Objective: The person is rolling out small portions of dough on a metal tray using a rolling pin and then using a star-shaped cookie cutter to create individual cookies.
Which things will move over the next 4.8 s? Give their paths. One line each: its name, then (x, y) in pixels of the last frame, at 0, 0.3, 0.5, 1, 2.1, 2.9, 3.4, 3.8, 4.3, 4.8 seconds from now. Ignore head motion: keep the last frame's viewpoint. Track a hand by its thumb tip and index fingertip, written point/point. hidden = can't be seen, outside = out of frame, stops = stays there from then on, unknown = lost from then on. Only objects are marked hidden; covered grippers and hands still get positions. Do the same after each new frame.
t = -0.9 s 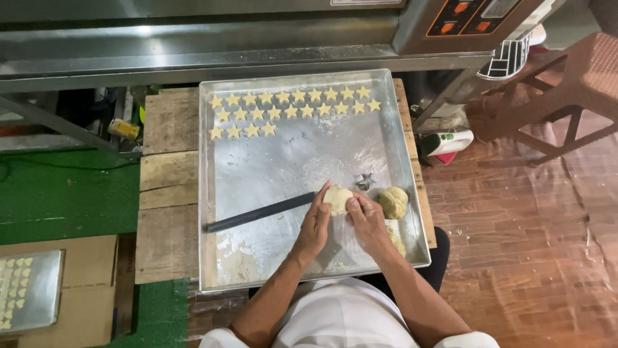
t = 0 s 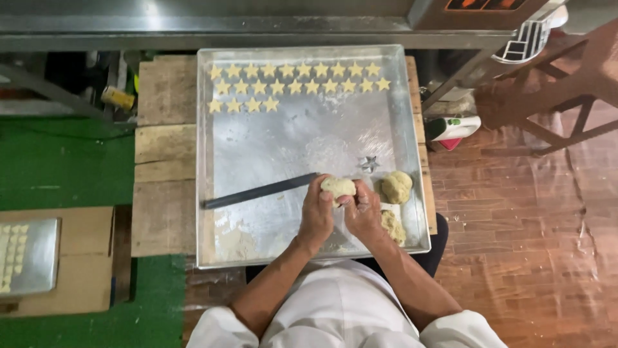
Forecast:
small pale dough piece: (338, 189) (343, 187) (340, 185) (341, 196) (343, 185) (337, 192) (344, 188) (342, 190) (332, 184) (328, 196)
left hand: (324, 189)/(330, 176) (325, 171)/(339, 194) (325, 184)/(342, 185) (328, 172)/(341, 201) (331, 178)/(333, 193) (337, 194)/(334, 191) (336, 193)/(338, 201) (326, 192)/(324, 178) (332, 191)/(325, 180) (325, 177)/(334, 183)
right hand: (340, 197)/(347, 193) (343, 200)/(355, 200) (342, 194)/(346, 195) (338, 213)/(340, 175) (346, 188)/(346, 188) (344, 203)/(352, 182) (359, 180)/(349, 181) (348, 191)/(345, 186) (334, 196)/(341, 174) (336, 196)/(335, 189)

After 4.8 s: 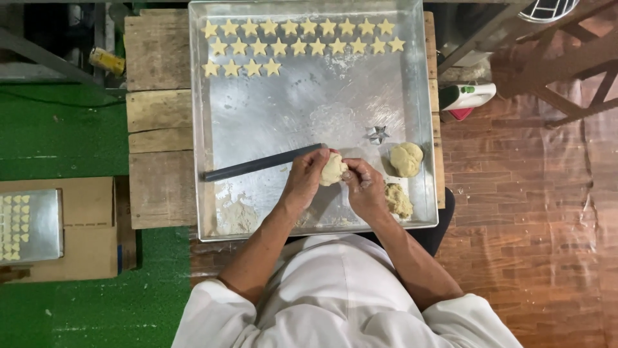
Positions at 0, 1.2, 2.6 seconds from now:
small pale dough piece: (333, 169) (334, 165) (350, 160)
left hand: (330, 149)/(340, 156) (324, 152)/(336, 153) (340, 168)/(339, 142)
right hand: (342, 169)/(341, 162) (327, 181)/(346, 145) (347, 163)/(359, 141)

